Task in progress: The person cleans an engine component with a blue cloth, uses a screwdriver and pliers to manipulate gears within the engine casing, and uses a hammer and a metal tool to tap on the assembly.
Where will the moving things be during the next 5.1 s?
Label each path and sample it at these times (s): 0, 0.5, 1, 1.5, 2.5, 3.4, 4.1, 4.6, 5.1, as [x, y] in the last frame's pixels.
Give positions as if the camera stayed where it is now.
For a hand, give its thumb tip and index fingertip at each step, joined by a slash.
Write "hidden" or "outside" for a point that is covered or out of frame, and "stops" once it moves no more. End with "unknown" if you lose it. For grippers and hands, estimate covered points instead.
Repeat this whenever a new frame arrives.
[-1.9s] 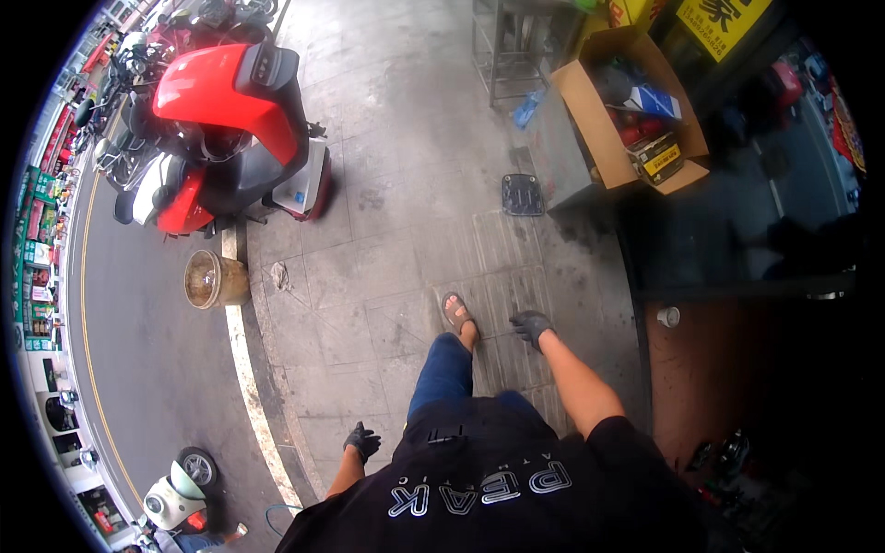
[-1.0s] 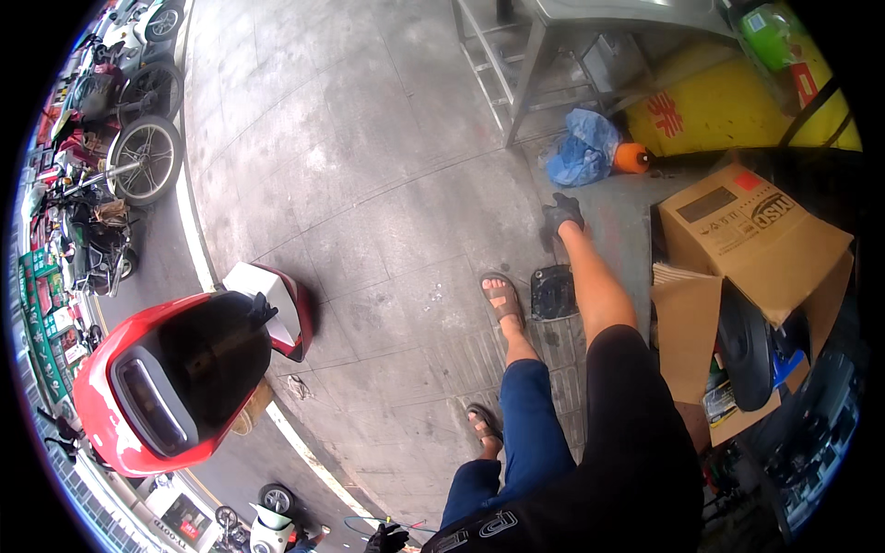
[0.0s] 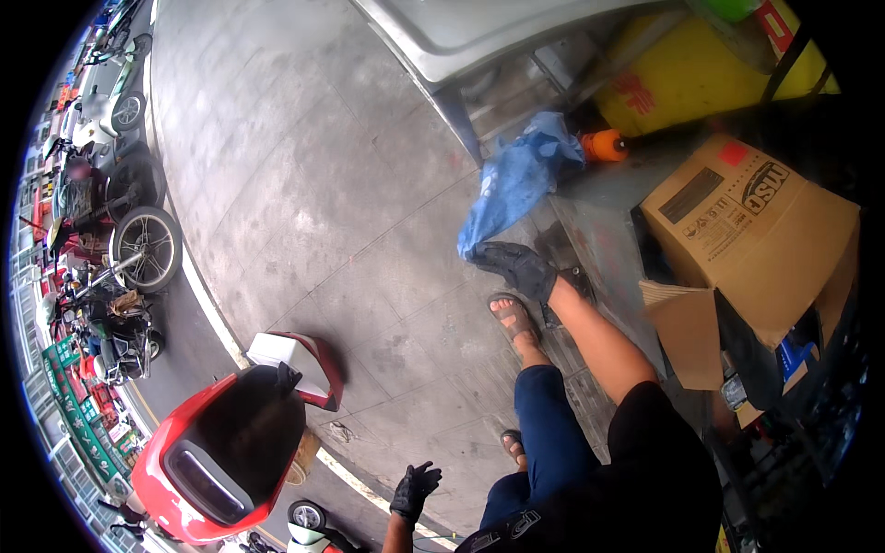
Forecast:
blue cloth: [519, 180] [337, 460] outside outside outside outside outside outside outside
left hand: [414, 464]/[432, 461] [352, 422]/[368, 404] outside/[407, 550] outside outside outside outside outside outside
right hand: [493, 270]/[475, 256] [445, 431]/[438, 413] outside/[399, 552] outside outside outside outside outside outside

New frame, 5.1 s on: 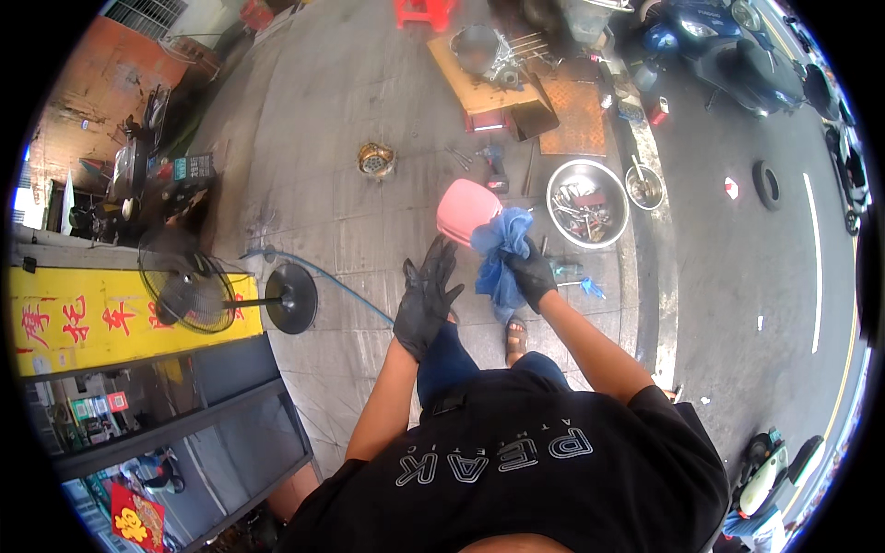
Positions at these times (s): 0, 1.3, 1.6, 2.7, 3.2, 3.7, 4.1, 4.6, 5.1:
blue cloth: [502, 256] [508, 205] [506, 214] [487, 254] [438, 249] [483, 172] [487, 162] [479, 160] [465, 172]
small pink plastic stool: [467, 212] [467, 212] [467, 212] [459, 223] [426, 212] [441, 196] stops
left hand: [407, 260]/[442, 242] [475, 179]/[477, 183] [430, 185]/[435, 189] [472, 156]/[474, 157] [469, 153]/[472, 152] [482, 152]/[482, 152] [485, 147]/[492, 151] [470, 156]/[473, 152] [476, 155]/[470, 155]
right hand: [500, 253]/[506, 236] [512, 169]/[523, 175] [497, 189]/[506, 196] [455, 222]/[456, 230] [428, 214]/[432, 223] [491, 146]/[489, 152] [482, 144]/[485, 145] stops

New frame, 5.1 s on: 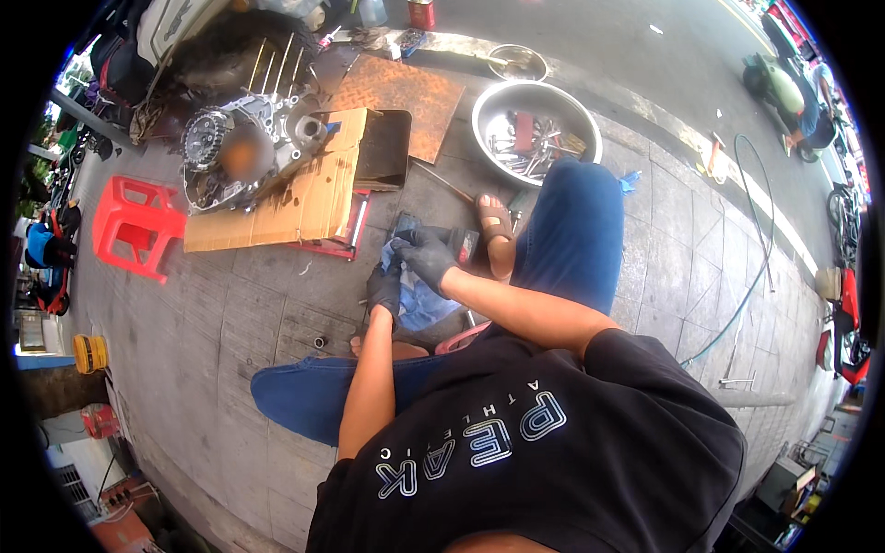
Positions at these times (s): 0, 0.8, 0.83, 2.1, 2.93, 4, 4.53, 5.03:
engine casing with clutch and orange gear: [249, 148] [249, 148] [249, 148] [247, 142] [228, 174] [237, 135] [242, 172] [255, 151]
left hand: [398, 256]/[387, 265] [300, 263]/[296, 266] [274, 257]/[271, 263] [219, 195]/[216, 189] [204, 227]/[195, 216] [223, 226]/[212, 202] [237, 214]/[219, 209] [243, 207]/[230, 196]
right hand: [397, 247]/[398, 241] [374, 254]/[369, 251] [373, 255]/[368, 252] [284, 38]/[291, 35] [256, 79]/[265, 76] [273, 68]/[271, 70] [309, 49]/[304, 38] [330, 31]/[319, 30]

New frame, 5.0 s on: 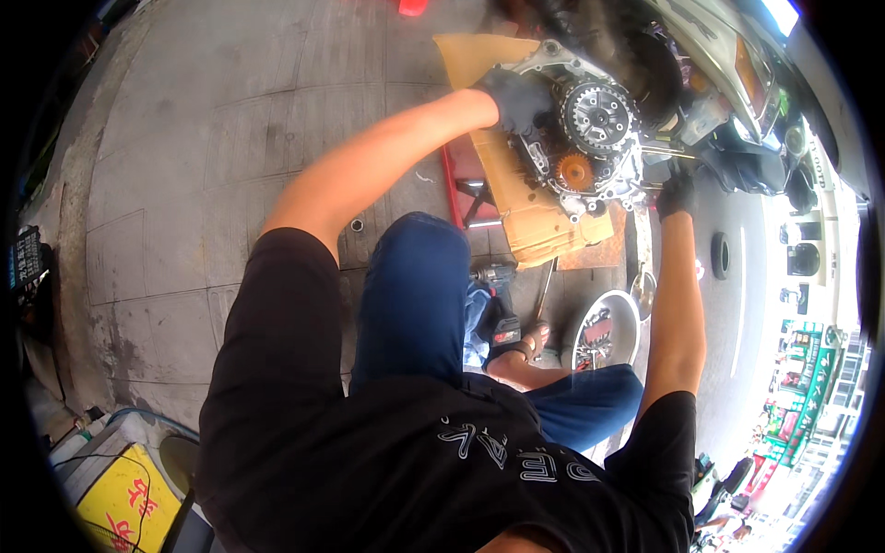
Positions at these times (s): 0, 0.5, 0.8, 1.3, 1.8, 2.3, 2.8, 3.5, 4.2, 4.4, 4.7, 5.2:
engine casing with clutch and orange gear: [581, 131] [589, 138] [577, 133] [594, 143] [567, 133] [556, 124] [562, 126] [572, 132] [577, 136] [558, 123] [561, 129] [567, 130]
left hand: [533, 136]/[537, 112] [544, 132]/[546, 107] [528, 117]/[538, 107] [558, 129]/[567, 118] [523, 120]/[530, 104] [507, 115]/[514, 100] [510, 116]/[519, 101] [507, 117]/[520, 106] [518, 130]/[526, 112] [496, 129]/[504, 103] [504, 126]/[505, 113] [510, 132]/[511, 111]
right hand: [675, 168]/[674, 155] [686, 172]/[683, 160] [671, 166]/[674, 152] [687, 180]/[694, 163] [666, 166]/[673, 154] [659, 159]/[663, 144] [660, 160]/[667, 151] [684, 156]/[681, 160] [683, 162]/[676, 154] [666, 144]/[654, 140] [654, 137]/[663, 177] [658, 141]/[668, 189]

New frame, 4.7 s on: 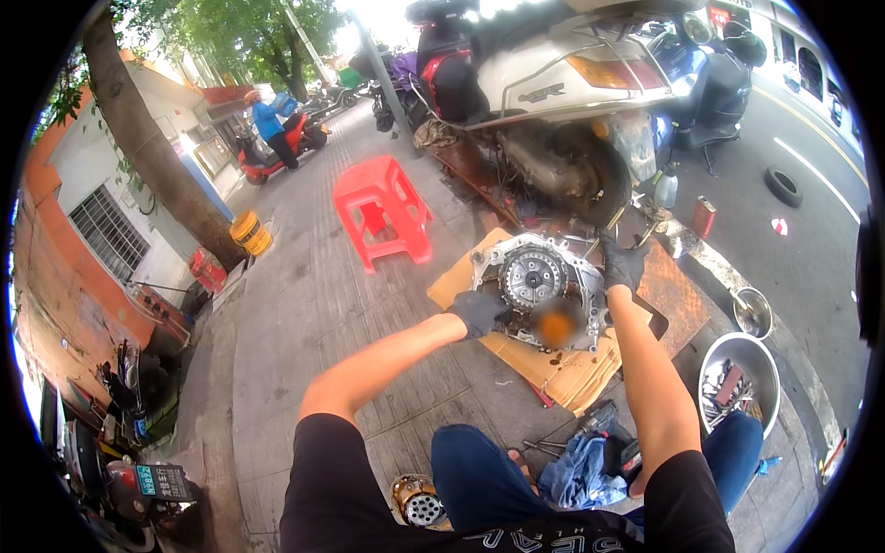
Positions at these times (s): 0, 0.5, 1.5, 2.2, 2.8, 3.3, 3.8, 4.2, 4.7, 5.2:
engine casing with clutch and orange gear: [542, 292] [544, 290] [543, 291] [541, 295] [542, 293] [534, 291] [568, 271] [574, 246] [574, 240] [559, 262]
dark metal shaft with gear: hidden hidden [496, 321] [494, 322] [488, 334] [461, 327] [387, 473] [407, 490] [416, 487] [421, 490]
left hand: [504, 323]/[502, 312] [510, 324]/[505, 307] [486, 338]/[494, 333] [497, 338]/[494, 321] [486, 346]/[485, 330] [482, 339]/[473, 332] [402, 477]/[395, 471] [439, 491]/[433, 487] [433, 500]/[425, 497] [424, 501]/[417, 494]
right hand: [603, 228]/[647, 238] [603, 230]/[655, 243] [602, 229]/[647, 242] [600, 230]/[646, 240] [600, 230]/[641, 238] [607, 223]/[651, 223] [616, 242]/[633, 230] [664, 252]/[651, 223] [634, 242]/[628, 224] [614, 203]/[617, 195]

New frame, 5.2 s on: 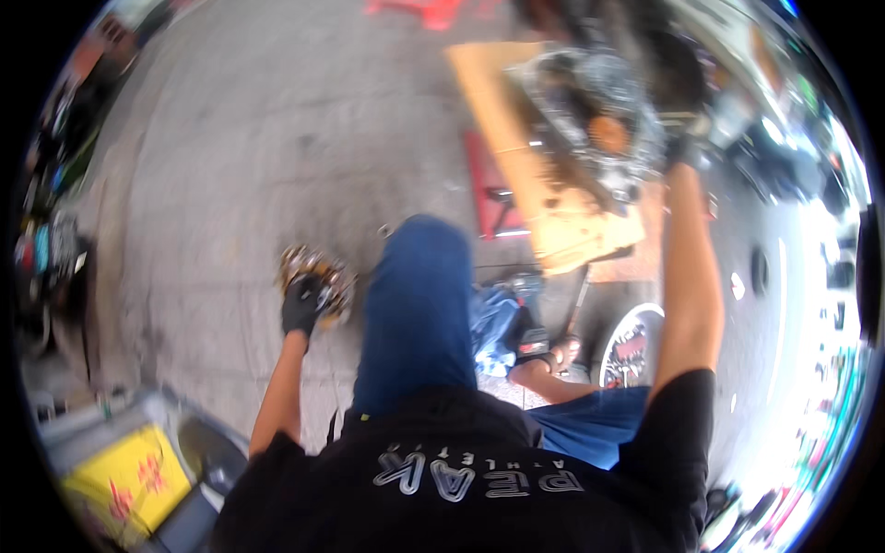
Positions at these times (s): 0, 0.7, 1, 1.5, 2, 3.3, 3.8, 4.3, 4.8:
blue cloth: [492, 326] [492, 326] [492, 326] [492, 326] [479, 339] [542, 317] [451, 256] [397, 248] [360, 230]
left hand: [310, 291]/[304, 279] [399, 86]/[447, 82] [436, 100]/[523, 106] [519, 290]/[516, 274] [479, 307]/[465, 297] [552, 305]/[550, 267] [441, 216]/[458, 220] [389, 184]/[390, 190] [353, 195]/[348, 179]
right hand: [671, 122]/[675, 120] [656, 124]/[652, 126] [676, 156]/[669, 145] [703, 281]/[684, 269] [720, 315]/[707, 306] [563, 277]/[535, 262] [545, 287]/[531, 259] [637, 375]/[638, 372] [609, 365]/[607, 373]

